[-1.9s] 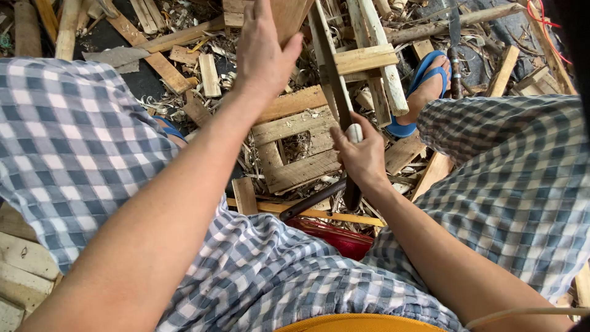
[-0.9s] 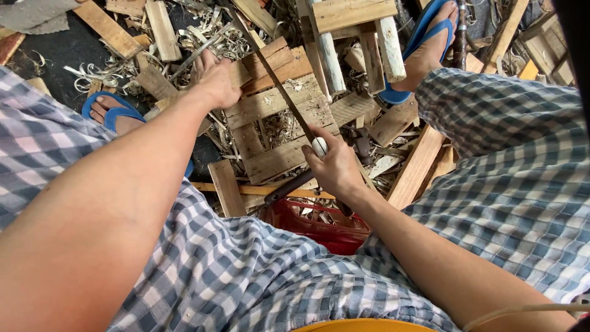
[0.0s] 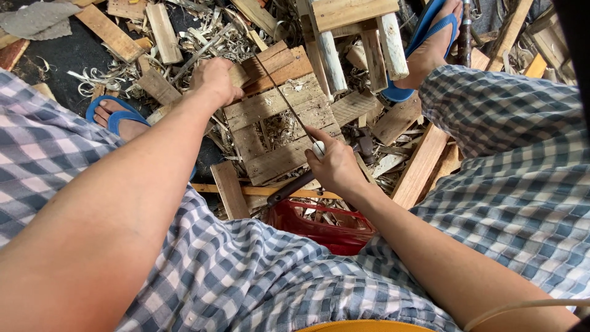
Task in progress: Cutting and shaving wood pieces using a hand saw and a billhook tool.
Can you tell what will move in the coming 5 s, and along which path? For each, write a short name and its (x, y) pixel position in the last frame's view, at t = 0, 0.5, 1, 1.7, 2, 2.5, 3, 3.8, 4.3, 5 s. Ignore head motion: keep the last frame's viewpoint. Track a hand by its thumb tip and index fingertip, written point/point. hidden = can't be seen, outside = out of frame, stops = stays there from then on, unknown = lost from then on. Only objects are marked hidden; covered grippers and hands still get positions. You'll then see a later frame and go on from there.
hand saw with white-capped handle: (295, 116) (292, 123) (293, 127) (259, 94) (287, 127) (285, 126) (286, 121) (284, 129) stops
long brown wooden plank: (238, 77) (232, 70) (232, 71) (236, 79) (237, 81) (232, 70) (228, 71) (232, 76) (228, 75) (226, 73)
short pale wooden plank: (201, 94) (193, 90) (194, 92) (194, 102) (197, 103) (192, 94) (190, 95) (192, 99) (188, 99) (187, 99)
left hand: (235, 68)/(227, 67) (230, 84)/(221, 76) (220, 94)/(219, 83) (231, 77)/(224, 78) (222, 100)/(219, 90) (223, 91)/(216, 79) (214, 63)/(218, 67) (222, 98)/(224, 82) (216, 65)/(222, 71) (221, 90)/(218, 76)
right hand: (310, 153)/(308, 125) (315, 166)/(310, 136) (313, 167)/(309, 135) (281, 129)/(269, 99) (314, 176)/(311, 149) (310, 175)/(309, 146) (315, 169)/(310, 139) (314, 177)/(305, 145) (311, 182)/(308, 152) (312, 181)/(309, 150)

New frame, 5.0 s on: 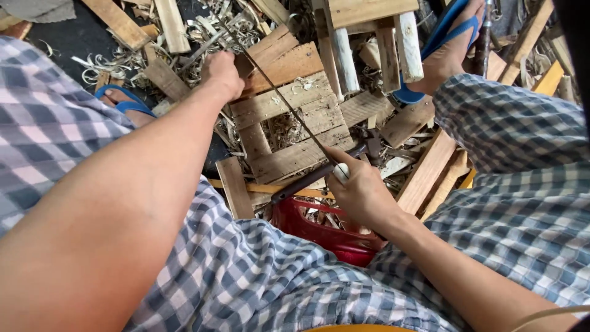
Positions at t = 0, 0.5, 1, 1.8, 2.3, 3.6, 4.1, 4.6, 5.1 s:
hand saw with white-capped handle: (305, 127) (304, 125) (337, 85) (316, 95) (319, 93) (326, 99) (324, 95) stops
long brown wooden plank: (242, 66) (236, 59) (218, 5) (229, 29) (233, 47) (258, 83) stops
short pale wooden plank: (203, 90) (200, 88) (215, 67) (250, 65) (257, 80) (230, 96) (272, 84) (290, 85) (252, 91)
left hand: (237, 83)/(235, 68) (224, 50)/(232, 54) (231, 45)/(215, 33) (241, 13)/(233, 20) (228, 13)/(224, 37) (208, 45)/(190, 66) (288, 37)/(264, 38) (305, 40)/(284, 41) (259, 47)/(236, 47)
right hand: (329, 178)/(326, 147) (326, 176)/(325, 143) (341, 147)/(351, 112) (335, 163)/(347, 120) (325, 162)/(341, 125) (322, 172)/(342, 133) (325, 168)/(343, 128) (326, 173)/(342, 131) (324, 168)/(338, 131)

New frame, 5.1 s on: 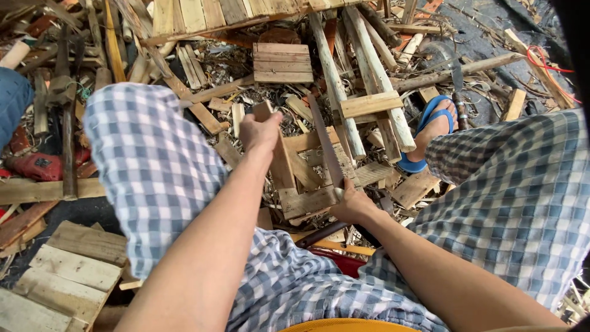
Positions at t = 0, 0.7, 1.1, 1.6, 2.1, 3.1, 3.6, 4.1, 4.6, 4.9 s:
hand saw with white-capped handle: (329, 153) (323, 155) (325, 155) (325, 155) (326, 156) (328, 155) (329, 155) (337, 145) (317, 158) (317, 159)
long brown wooden plank: (301, 168) (301, 168) (301, 168) (301, 168) (254, 134) (278, 157) (280, 154) (285, 139) (281, 144) (282, 143)
short pale wooden plank: (276, 148) (268, 160) (261, 157) (251, 147) (274, 124) (259, 169) (260, 169) (252, 147) (255, 149) (257, 148)
left hand: (282, 117)/(267, 119) (267, 131)/(245, 140) (270, 133)/(253, 138) (264, 129)/(247, 125) (291, 94)/(290, 102) (282, 170)/(267, 146) (278, 148)/(264, 148) (274, 128)/(256, 124) (282, 147)/(277, 130) (280, 152)/(277, 133)
right hand: (332, 211)/(343, 183) (327, 209)/(337, 180) (328, 208)/(337, 178) (329, 210)/(337, 178) (341, 211)/(341, 177) (335, 207)/(337, 182) (335, 208)/(338, 183) (337, 185)/(340, 186) (331, 195)/(330, 187) (331, 198)/(329, 188)

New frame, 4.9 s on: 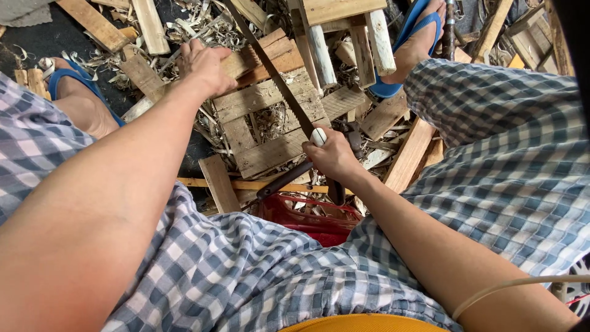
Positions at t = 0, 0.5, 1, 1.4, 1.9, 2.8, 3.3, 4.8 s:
long brown wooden plank: (238, 70) (241, 70) (235, 77) (235, 77) (235, 77) (235, 77) (233, 62) (229, 60)
short pale wooden plank: (203, 79) (206, 77) (216, 77) (206, 78) (206, 80) (205, 80) (197, 74) (192, 78)
left hand: (235, 83)/(229, 53) (243, 75)/(228, 48) (230, 56)/(204, 26) (160, 105)/(161, 93) (166, 113)/(151, 100) (167, 105)/(156, 100) (217, 82)/(211, 53) (210, 77)/(214, 58)
right hand: (308, 149)/(305, 135) (306, 149)/(304, 135) (307, 148)/(312, 126) (302, 145)/(304, 126) (306, 149)/(306, 129) (307, 149)/(306, 131) (307, 147)/(308, 124) (301, 146)/(299, 119)

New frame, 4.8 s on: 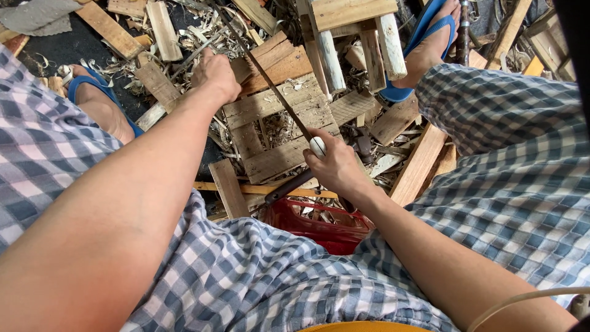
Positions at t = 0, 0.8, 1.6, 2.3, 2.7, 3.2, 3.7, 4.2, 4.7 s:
hand saw with white-capped handle: (289, 109) (294, 123) (268, 95) (291, 131) (265, 96) (248, 84) (288, 130) (272, 107) (288, 120)
long brown wooden plank: (240, 72) (237, 69) (235, 72) (233, 76) (242, 82) (231, 80) (224, 73) (232, 78) (233, 76)
short pale wooden plank: (205, 89) (200, 91) (198, 95) (196, 100) (207, 104) (197, 102) (190, 101) (198, 102) (199, 101)
left hand: (221, 88)/(225, 71) (220, 89)/(223, 88) (227, 97)/(228, 81) (223, 101)/(221, 79) (243, 91)/(221, 96) (224, 107)/(222, 87) (211, 66)/(211, 71) (222, 103)/(224, 87) (212, 100)/(223, 82)
right hand: (308, 153)/(307, 128) (319, 168)/(312, 134) (294, 133)/(286, 109) (316, 180)/(311, 147) (295, 139)/(287, 117) (275, 124)/(266, 103) (320, 177)/(308, 142) (302, 144)/(291, 120) (319, 166)/(313, 139)

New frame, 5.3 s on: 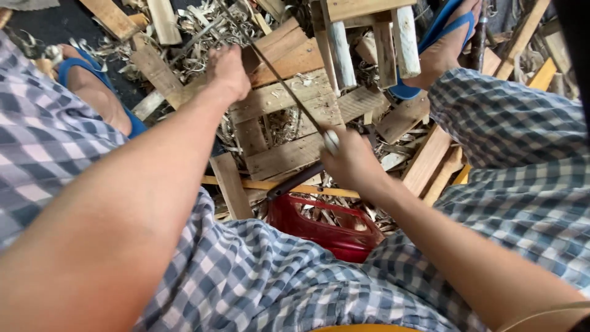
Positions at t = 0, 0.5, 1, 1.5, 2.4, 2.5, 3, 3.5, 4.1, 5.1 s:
hand saw with white-capped handle: (300, 104) (289, 79) (294, 101) (281, 78) (275, 71) (272, 62) (266, 67) (271, 67) (271, 69) (305, 112)
long brown wooden plank: (247, 59) (254, 66) (247, 61) (249, 65) (249, 63) (250, 64) (245, 68) (243, 58) (245, 65) (234, 52)
left hand: (239, 78)/(240, 66) (240, 53)/(235, 47) (230, 85)/(236, 58) (241, 85)/(240, 45) (239, 54)/(230, 48) (234, 87)/(242, 51) (241, 91)/(236, 61) (235, 54)/(222, 42) (235, 85)/(237, 47) (239, 69)/(232, 52)
right hand: (326, 151)/(323, 126) (310, 127)/(311, 104) (314, 145)/(311, 120) (306, 125)/(297, 113) (303, 120)/(296, 94) (299, 110)/(295, 82) (278, 108)/(275, 91) (295, 114)/(289, 86) (294, 115)/(286, 99) (336, 161)/(325, 126)

